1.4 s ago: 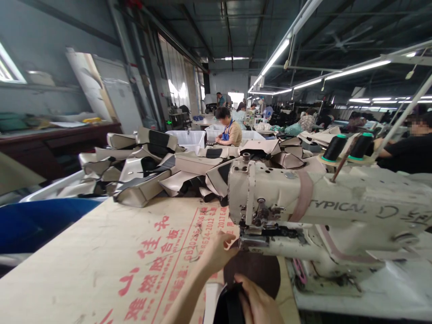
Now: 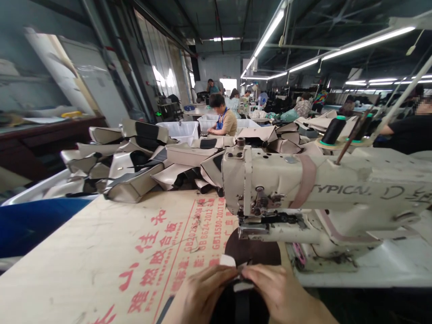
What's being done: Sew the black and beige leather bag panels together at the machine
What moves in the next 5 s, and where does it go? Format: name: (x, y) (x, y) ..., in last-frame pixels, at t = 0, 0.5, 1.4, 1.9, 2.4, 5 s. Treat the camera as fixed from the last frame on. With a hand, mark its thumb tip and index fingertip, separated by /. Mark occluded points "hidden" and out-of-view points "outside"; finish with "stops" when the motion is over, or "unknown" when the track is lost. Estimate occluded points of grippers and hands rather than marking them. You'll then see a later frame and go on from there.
black and beige leather bag piece: (238, 302) (246, 300) (233, 322) (239, 286) (241, 278) (200, 240)
left hand: (223, 284)/(239, 275) (242, 266)/(234, 286) unknown
right hand: (257, 284)/(239, 275) (259, 286)/(247, 288) (260, 289)/(240, 271) (259, 262)/(246, 246) (258, 256)/(243, 244) (240, 227)/(231, 230)

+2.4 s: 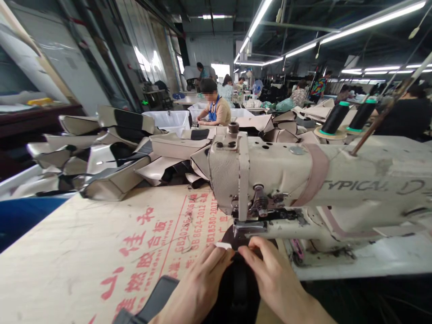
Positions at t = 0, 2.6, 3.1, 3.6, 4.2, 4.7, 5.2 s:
black and beige leather bag piece: (238, 290) (189, 247) (151, 244) (162, 237) (166, 231) (166, 229) (170, 231)
right hand: (256, 262)/(238, 249) (235, 229)/(225, 232) (234, 233)/(227, 234) unknown

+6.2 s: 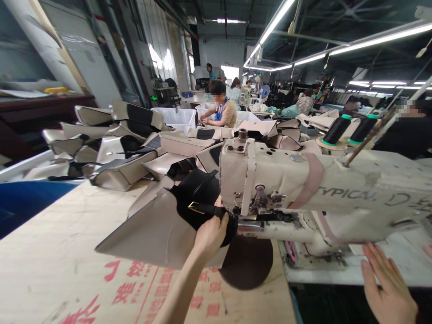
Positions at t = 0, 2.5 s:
left hand: (225, 215)/(225, 224) (223, 210)/(226, 214)

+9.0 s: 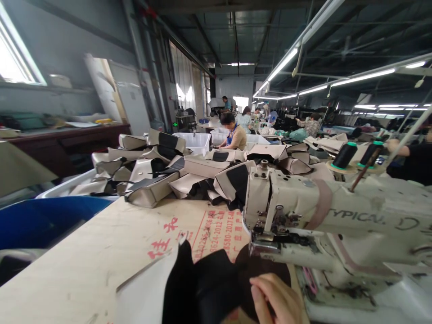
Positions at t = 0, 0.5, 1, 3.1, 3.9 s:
black and beige leather bag piece: hidden (233, 318) (264, 316) (271, 306) outside
right hand: (259, 289)/(252, 284) (263, 313)/(250, 277) (290, 308)/(276, 272) (287, 306)/(273, 304) (276, 297)/(269, 300)

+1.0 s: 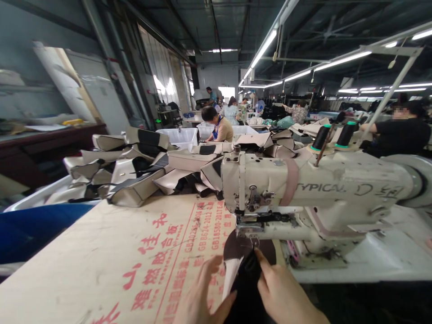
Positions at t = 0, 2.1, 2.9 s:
black and beige leather bag piece: (243, 288) (247, 278) (240, 302)
left hand: (226, 287)/(225, 260) (249, 283)/(244, 282) (246, 260)/(238, 278)
right hand: (266, 277)/(255, 250) (260, 275)/(249, 276) (253, 270)/(247, 274)

